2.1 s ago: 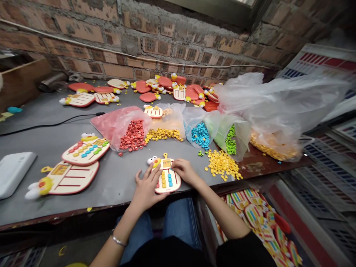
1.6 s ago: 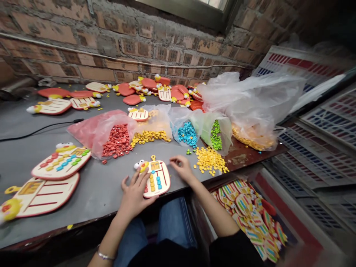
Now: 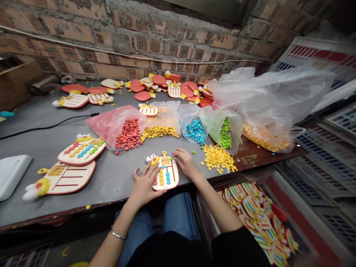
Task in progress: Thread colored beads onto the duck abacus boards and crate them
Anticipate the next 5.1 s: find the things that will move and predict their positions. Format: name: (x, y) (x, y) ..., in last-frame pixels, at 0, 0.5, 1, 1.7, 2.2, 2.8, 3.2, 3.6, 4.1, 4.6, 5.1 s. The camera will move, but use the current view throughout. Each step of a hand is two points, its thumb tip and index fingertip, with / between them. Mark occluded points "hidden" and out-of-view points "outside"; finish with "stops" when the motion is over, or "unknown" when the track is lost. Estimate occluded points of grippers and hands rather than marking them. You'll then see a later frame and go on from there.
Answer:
right hand: (176, 158)/(173, 158) (174, 158)/(172, 158) (172, 159)/(167, 157) (172, 168)/(170, 168) (184, 152)/(182, 153) (195, 151)/(193, 149) (184, 154)/(181, 153) (171, 162)/(170, 163) (170, 145)/(168, 147) (172, 150)/(168, 150) (174, 153)/(172, 156)

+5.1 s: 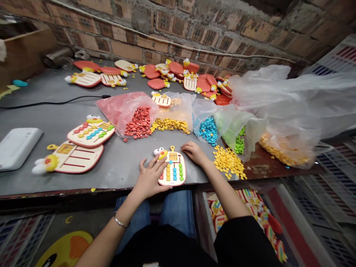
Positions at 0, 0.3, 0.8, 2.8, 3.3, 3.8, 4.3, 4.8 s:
duck abacus board: (162, 100) (162, 100) (162, 100) (162, 100) (165, 99) (168, 100) (162, 146) (158, 161)
right hand: (183, 150)/(180, 152) (182, 153)/(181, 154) (178, 156)/(180, 156) unknown

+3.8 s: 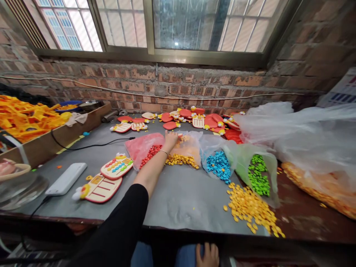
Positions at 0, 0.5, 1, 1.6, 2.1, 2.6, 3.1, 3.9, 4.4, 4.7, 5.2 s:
duck abacus board: (179, 138) (168, 181) (163, 198) (165, 196) (165, 196) (164, 195) (162, 196) (167, 195) (176, 188) stops
left hand: (181, 137)/(179, 134) (165, 197)/(168, 192) (162, 217)/(160, 198) (161, 215)/(161, 182) (159, 217)/(159, 181) (160, 218)/(158, 180) (160, 216)/(157, 179) (161, 215)/(161, 180) (170, 204)/(173, 175) (172, 203)/(173, 175) (172, 203)/(172, 172)

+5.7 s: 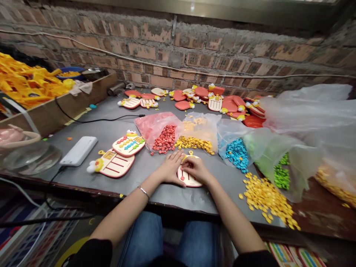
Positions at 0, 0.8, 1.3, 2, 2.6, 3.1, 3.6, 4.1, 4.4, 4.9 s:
left hand: (187, 186)/(187, 155) (185, 189)/(187, 159) (186, 167)/(189, 160) (186, 162)/(184, 156) (185, 157)/(182, 156) (185, 161)/(182, 156) (183, 163)/(181, 157) (183, 163)/(180, 155) (183, 163)/(179, 156) (185, 160)/(179, 157)
right hand: (182, 169)/(183, 168) (175, 148)/(172, 147) (203, 153)/(201, 152) (200, 163)/(197, 164) (183, 167)/(183, 166) (176, 142)/(174, 141) (188, 149)/(187, 150) (197, 162)/(197, 164) (198, 165)/(196, 165) (182, 170)/(184, 171)

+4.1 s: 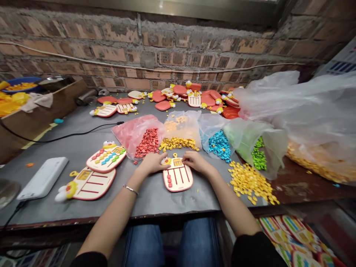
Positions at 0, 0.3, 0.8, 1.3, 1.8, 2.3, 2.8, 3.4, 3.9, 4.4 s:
right hand: (183, 162)/(183, 164) (184, 165)/(182, 166) (168, 174)/(170, 175) (172, 149)/(168, 149) (182, 156)/(181, 156) (183, 163)/(181, 165) (175, 173)/(171, 168) (185, 148)/(181, 149) (183, 153)/(177, 149) (187, 151)/(183, 149)

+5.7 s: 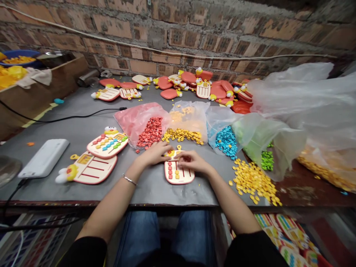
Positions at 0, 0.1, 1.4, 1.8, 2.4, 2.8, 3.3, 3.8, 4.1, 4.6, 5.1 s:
right hand: (177, 162)/(174, 157) (180, 154)/(175, 150) (187, 160)/(187, 163) (176, 167)/(174, 169) (189, 146)/(186, 148) (186, 153)/(185, 153) (187, 159)/(187, 162) (186, 162)/(188, 166) (178, 162)/(178, 165) (209, 138)/(208, 141) (216, 142)/(213, 138)

